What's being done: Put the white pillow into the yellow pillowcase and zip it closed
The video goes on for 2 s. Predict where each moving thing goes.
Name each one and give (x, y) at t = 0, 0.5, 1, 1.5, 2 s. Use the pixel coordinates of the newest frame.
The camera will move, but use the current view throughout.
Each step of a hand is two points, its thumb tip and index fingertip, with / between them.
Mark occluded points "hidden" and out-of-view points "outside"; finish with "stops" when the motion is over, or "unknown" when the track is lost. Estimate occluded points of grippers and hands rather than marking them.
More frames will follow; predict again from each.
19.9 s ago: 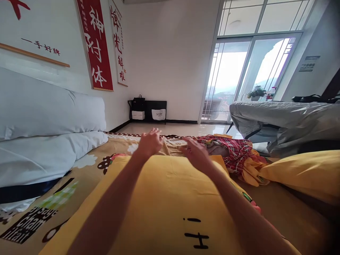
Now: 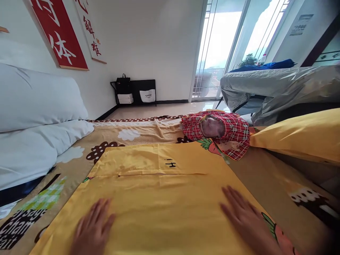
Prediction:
empty yellow carrot-print pillowcase: (160, 197) (159, 186) (159, 178) (158, 174) (160, 174)
left hand: (111, 218)/(109, 201) (157, 165)/(156, 156) (119, 159)/(116, 153) (128, 157)/(131, 150) (133, 155)/(131, 149)
right hand: (222, 206)/(223, 189) (162, 170)/(162, 160) (200, 152)/(201, 146) (132, 167)/(131, 158) (182, 149)/(182, 143)

